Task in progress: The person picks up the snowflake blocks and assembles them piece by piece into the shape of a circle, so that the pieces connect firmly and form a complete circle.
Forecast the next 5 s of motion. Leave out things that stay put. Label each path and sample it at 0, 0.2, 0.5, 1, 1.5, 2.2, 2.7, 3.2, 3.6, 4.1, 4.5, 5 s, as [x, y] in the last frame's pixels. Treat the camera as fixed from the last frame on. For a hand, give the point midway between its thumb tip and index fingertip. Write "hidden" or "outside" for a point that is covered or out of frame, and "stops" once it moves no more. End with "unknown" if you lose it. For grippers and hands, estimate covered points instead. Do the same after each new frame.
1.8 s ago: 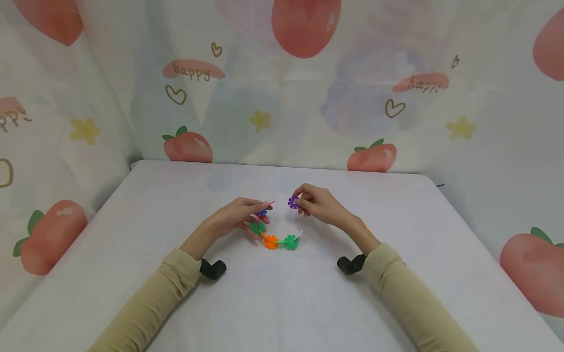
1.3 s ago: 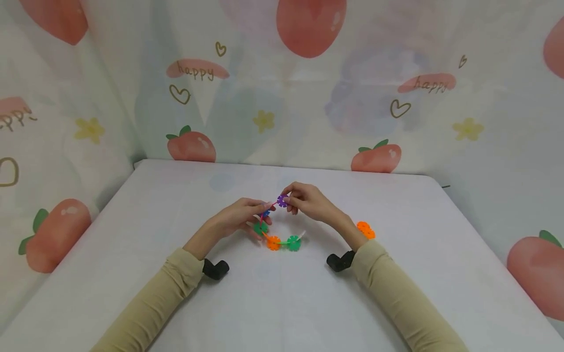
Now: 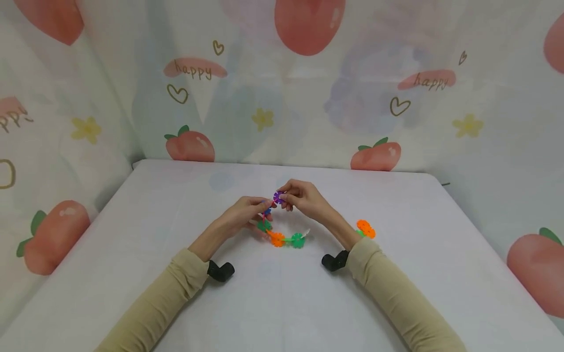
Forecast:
purple snowflake block: [279, 198] [272, 199] [267, 202] stops
orange snowflake block: [366, 228] [366, 228] [366, 228] [366, 228] [366, 228] [361, 221] [321, 207] [292, 202] [279, 200] stops
right hand: [289, 196] [283, 196] [297, 195] [345, 206] [373, 221] [368, 217] [333, 207] [306, 202] [292, 202] [292, 201] [289, 202] [300, 198]

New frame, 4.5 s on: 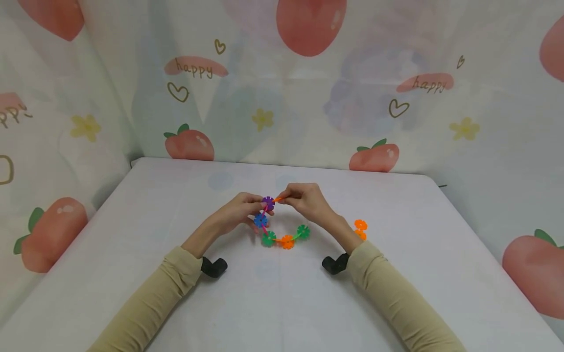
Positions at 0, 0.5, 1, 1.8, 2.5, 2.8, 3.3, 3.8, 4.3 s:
multicolored snowflake block chain: [269, 239] [272, 238] [273, 242] [276, 244] [276, 244] [276, 244] [275, 245] [273, 246] [279, 249]
purple snowflake block: [268, 203] [268, 202] [263, 210] [264, 212] [265, 213] stops
orange snowflake block: [280, 198] [278, 199] [269, 203] stops
orange snowflake block: [360, 225] hidden hidden [356, 223] [301, 205] [285, 200] [280, 198] stops
right hand: [289, 201] [300, 198] [350, 216] [368, 223] [313, 204] [297, 200] [293, 197] stops

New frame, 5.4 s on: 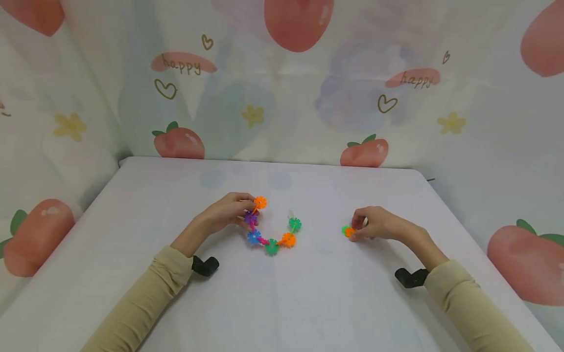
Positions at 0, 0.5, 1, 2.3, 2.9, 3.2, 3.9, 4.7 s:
orange snowflake block: [261, 202] [260, 203] [260, 202] [259, 208] [257, 211] stops
orange snowflake block: [350, 233] [333, 216] [297, 203] [265, 202] stops
light green snowflake block: [345, 230] [345, 230] [345, 230] [345, 230] [345, 230] [345, 230] [329, 217] [283, 202]
right hand: [360, 232] [346, 217] [308, 205] [295, 197] [346, 216] [358, 225] [340, 216] [293, 200]

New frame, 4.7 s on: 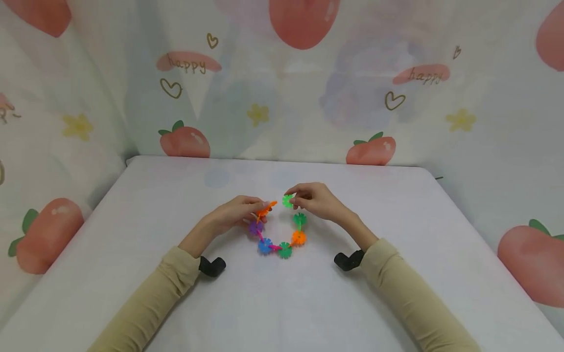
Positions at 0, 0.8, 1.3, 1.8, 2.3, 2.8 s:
light green snowflake block: [288, 201] [278, 201] [279, 205] [279, 202] [273, 204] [272, 204]
right hand: [299, 199] [288, 199] [288, 201] [297, 202] [300, 214] [296, 207]

